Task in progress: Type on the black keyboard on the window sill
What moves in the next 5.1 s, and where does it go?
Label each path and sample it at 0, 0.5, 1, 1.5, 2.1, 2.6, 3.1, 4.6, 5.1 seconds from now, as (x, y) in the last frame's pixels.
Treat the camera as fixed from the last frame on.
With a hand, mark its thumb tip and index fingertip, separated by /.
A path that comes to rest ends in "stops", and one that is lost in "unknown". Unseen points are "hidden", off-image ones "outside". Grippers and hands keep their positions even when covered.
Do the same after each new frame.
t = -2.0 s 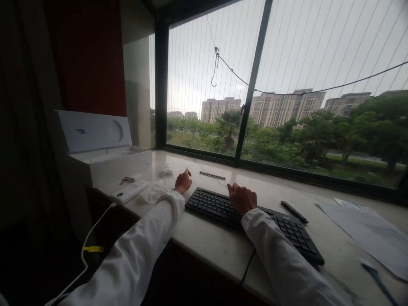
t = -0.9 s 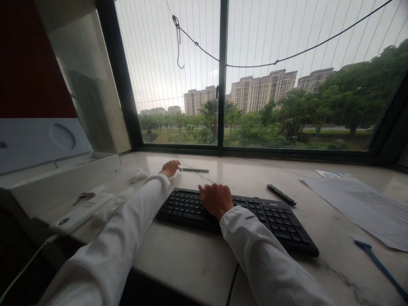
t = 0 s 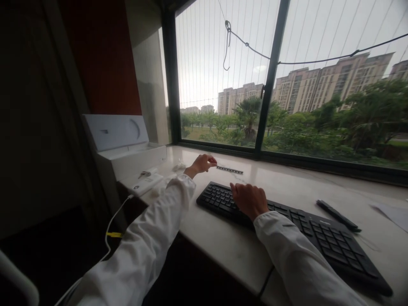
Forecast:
small black keycap: (216, 164) (218, 185) (217, 186) (217, 186) (217, 186) (218, 186) (217, 186) hidden hidden
left hand: (217, 166)/(216, 165) (219, 186)/(220, 183) (218, 187)/(218, 183) (218, 187)/(219, 184) (217, 186)/(218, 184) (217, 185)/(219, 184) (216, 184)/(220, 186) (216, 166)/(218, 163) (214, 163)/(214, 162)
right hand: (232, 185)/(238, 194) (226, 189)/(233, 197) (224, 189)/(232, 197) (224, 189)/(232, 196) (226, 187)/(232, 196) (227, 188)/(233, 196) (227, 188)/(233, 196) (230, 186)/(234, 195) (232, 186)/(234, 195)

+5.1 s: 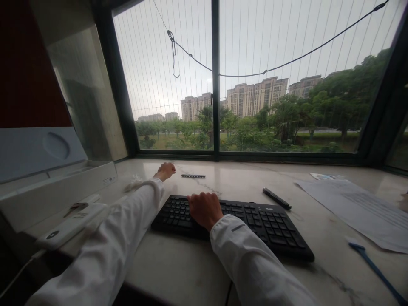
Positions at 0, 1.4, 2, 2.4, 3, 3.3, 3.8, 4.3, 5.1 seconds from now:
small black keycap: (175, 172) (179, 199) stops
left hand: (175, 173)/(175, 172) (181, 200)/(184, 197) (181, 201)/(183, 197) (182, 200)/(183, 197) (181, 200)/(183, 197) (179, 202)/(183, 198) (179, 200)/(184, 197) stops

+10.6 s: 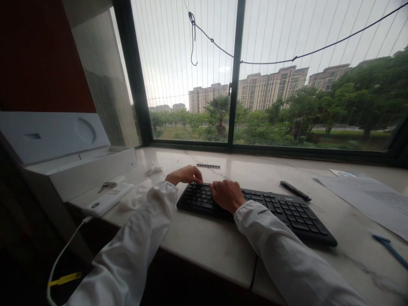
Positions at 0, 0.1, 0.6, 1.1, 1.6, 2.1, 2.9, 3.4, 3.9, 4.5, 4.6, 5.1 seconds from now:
left hand: (201, 184)/(202, 183) (201, 184)/(202, 183) (201, 185)/(201, 184) (200, 187)/(200, 184) (194, 168)/(195, 164) (197, 164)/(195, 164) (203, 171)/(204, 169) (200, 171)/(201, 170) (201, 173)/(202, 171) (198, 169)/(199, 167) stops

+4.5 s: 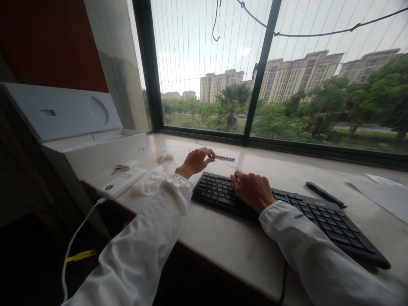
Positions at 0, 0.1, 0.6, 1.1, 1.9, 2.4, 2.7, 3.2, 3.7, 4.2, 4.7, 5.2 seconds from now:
small black keycap: (214, 158) (213, 156) (213, 156) (214, 159) (222, 175) (222, 177) (219, 175) (219, 177) (220, 177) hidden hidden hidden
left hand: (214, 159)/(215, 157) (212, 158)/(213, 156) (212, 158)/(212, 157) (213, 161)/(214, 159) (220, 177)/(224, 176) (220, 177)/(222, 176) (214, 176)/(221, 177) (211, 176)/(220, 178) (215, 175)/(219, 178) (197, 165)/(207, 165) (202, 157)/(206, 156) (213, 155)/(214, 154)
right hand: (233, 176)/(238, 180) (233, 176)/(238, 181) (228, 179)/(234, 180) (221, 187)/(232, 173) (235, 179)/(233, 180) (236, 185)/(224, 177) (236, 186)/(223, 176) (233, 183)/(223, 181) (232, 184)/(224, 184) (226, 179)/(222, 173) (228, 177)/(228, 176) (229, 176)/(230, 178)

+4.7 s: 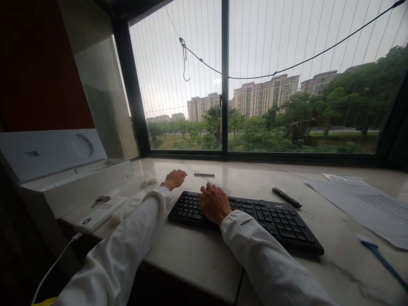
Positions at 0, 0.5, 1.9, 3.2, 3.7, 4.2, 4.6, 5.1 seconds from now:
small black keycap: (196, 174) (195, 174) (201, 191) (200, 196) (199, 196) (200, 198) (200, 198) hidden
left hand: (182, 178)/(186, 176) (194, 174)/(196, 174) (200, 191)/(203, 191) (198, 195)/(202, 196) (197, 195)/(202, 196) (199, 197)/(198, 198) (198, 199)/(197, 199) (187, 184)/(191, 184)
right hand: (199, 194)/(201, 194) (201, 193)/(204, 196) (208, 193)/(207, 189) (209, 198)/(202, 197) (209, 199)/(202, 197) (205, 198)/(205, 202) (210, 199)/(203, 199) (210, 197)/(202, 191)

